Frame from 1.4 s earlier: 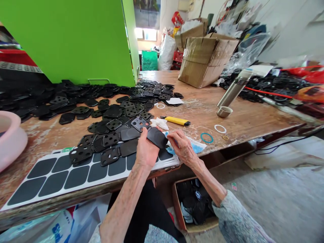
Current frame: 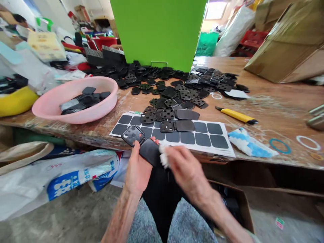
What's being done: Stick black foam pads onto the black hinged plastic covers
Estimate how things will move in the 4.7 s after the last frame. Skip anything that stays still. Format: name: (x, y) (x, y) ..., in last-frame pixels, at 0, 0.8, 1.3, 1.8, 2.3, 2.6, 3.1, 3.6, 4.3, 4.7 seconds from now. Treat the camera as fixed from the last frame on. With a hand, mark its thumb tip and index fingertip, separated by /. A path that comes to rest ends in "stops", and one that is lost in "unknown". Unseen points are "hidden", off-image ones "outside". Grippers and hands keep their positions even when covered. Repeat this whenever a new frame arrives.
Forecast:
black hinged plastic cover: (143, 144) (136, 160) (137, 168) (138, 164) (156, 128) (153, 129) (168, 110) (168, 110) (170, 108) (159, 116)
black hinged plastic cover: hidden hidden hidden hidden hidden hidden hidden (155, 99) (142, 93) (146, 139)
crumpled white tissue: (164, 155) (145, 172) (154, 171) (193, 152) (214, 114) stops
left hand: (138, 141)/(147, 134) (132, 165)/(144, 159) (128, 165)/(139, 158) (135, 154)/(139, 152) (153, 113)/(154, 116) (148, 115)/(151, 118) (153, 101)/(157, 96) (150, 104)/(150, 97) (146, 100)/(146, 88) unknown
right hand: (174, 156)/(166, 150) (151, 177)/(144, 175) (158, 177)/(152, 176) (195, 148)/(190, 148) (165, 134)/(163, 135) (162, 129)/(162, 134) (175, 109)/(174, 109) (174, 107)/(173, 108) (172, 103)/(171, 102) (152, 144)/(144, 134)

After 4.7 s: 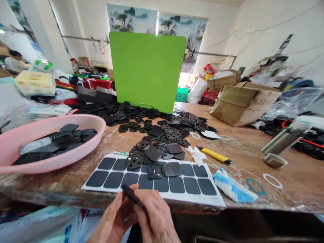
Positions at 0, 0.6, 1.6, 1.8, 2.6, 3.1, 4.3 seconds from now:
black hinged plastic cover: (133, 197) outside outside outside (123, 242) (127, 221) (131, 234)
yellow utility knife: (215, 155) (215, 155) (215, 155) (215, 155) (215, 155) (211, 161) outside
right hand: (139, 203)/(131, 189) outside outside/(161, 240) outside (212, 155)/(207, 151) (203, 163)/(203, 155) outside

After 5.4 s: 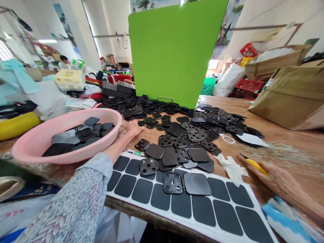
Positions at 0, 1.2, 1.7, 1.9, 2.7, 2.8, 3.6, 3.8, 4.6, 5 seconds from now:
black hinged plastic cover: hidden outside outside outside outside outside (236, 204) (246, 194) (246, 200) (225, 188)
yellow utility knife: (255, 165) (272, 180) stops
blue and white cloth: (289, 223) (289, 223) (289, 223) (289, 223) (289, 223) (289, 223) (290, 226) (299, 229) (304, 238) (304, 235)
left hand: (143, 127)/(139, 125) outside outside outside outside outside (227, 194)/(228, 191) (236, 184)/(240, 183) (234, 188)/(241, 189) (207, 181)/(217, 180)
right hand: (247, 166)/(250, 167) outside outside outside outside outside (298, 205)/(296, 209) (296, 205)/(287, 204) (287, 199)/(277, 199) (298, 200)/(288, 204)

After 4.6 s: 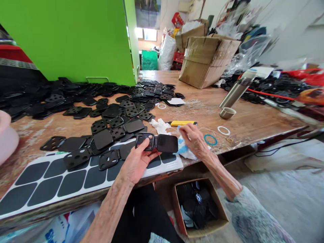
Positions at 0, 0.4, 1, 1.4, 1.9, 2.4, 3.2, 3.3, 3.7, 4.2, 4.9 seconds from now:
black hinged plastic cover: (157, 143) (144, 143) (127, 144) (143, 138) (155, 136) (140, 141) (92, 220) (87, 235) outside (89, 242) outside
crumpled white tissue: (160, 126) (160, 126) (160, 126) (160, 126) (160, 126) (160, 126) (136, 184) (104, 220) (87, 242) (137, 203) (88, 235)
left hand: (150, 140)/(153, 138) (132, 144)/(136, 140) (115, 147)/(119, 143) (134, 139)/(138, 135) (148, 136)/(151, 132) (132, 141)/(138, 136) (76, 225)/(85, 211) (80, 233)/(90, 218) outside/(85, 237) outside/(83, 237) outside/(85, 239)
right hand: (180, 131)/(177, 134) (188, 129)/(186, 134) (170, 124)/(170, 125) (186, 131)/(185, 133) (174, 136)/(171, 139) (181, 129)/(179, 132) (141, 180)/(129, 179) (117, 218)/(104, 220) (98, 240)/(84, 240) (135, 214)/(129, 209) outside/(88, 241)

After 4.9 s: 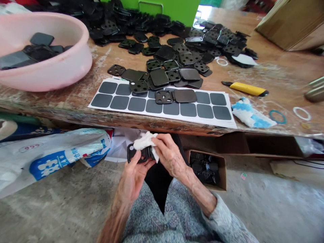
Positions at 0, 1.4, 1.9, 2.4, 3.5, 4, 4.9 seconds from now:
black hinged plastic cover: (143, 154) (127, 148) (127, 146) (133, 132) (135, 149) (147, 73) (144, 68)
crumpled white tissue: (146, 142) (213, 98) (214, 79) stops
yellow utility knife: (247, 88) (247, 88) (242, 90) (235, 92) (173, 149) (196, 104) (193, 108)
left hand: (142, 150)/(145, 144) (121, 136)/(127, 130) (130, 128)/(136, 128) (139, 127)/(146, 129) (129, 130)/(140, 130) (132, 58)/(132, 55) unknown
right hand: (154, 148)/(147, 145) (229, 86)/(219, 94) unknown

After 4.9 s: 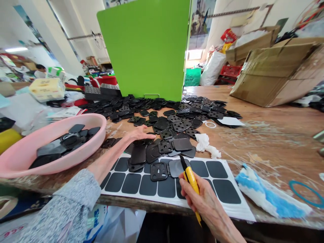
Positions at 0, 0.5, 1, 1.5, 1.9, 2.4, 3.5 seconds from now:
black hinged plastic cover: hidden (141, 123) (149, 240) outside outside outside outside
yellow utility knife: (192, 182) (193, 188) outside outside outside outside outside
right hand: (179, 179)/(178, 181) (178, 177)/(179, 181) outside outside outside outside outside

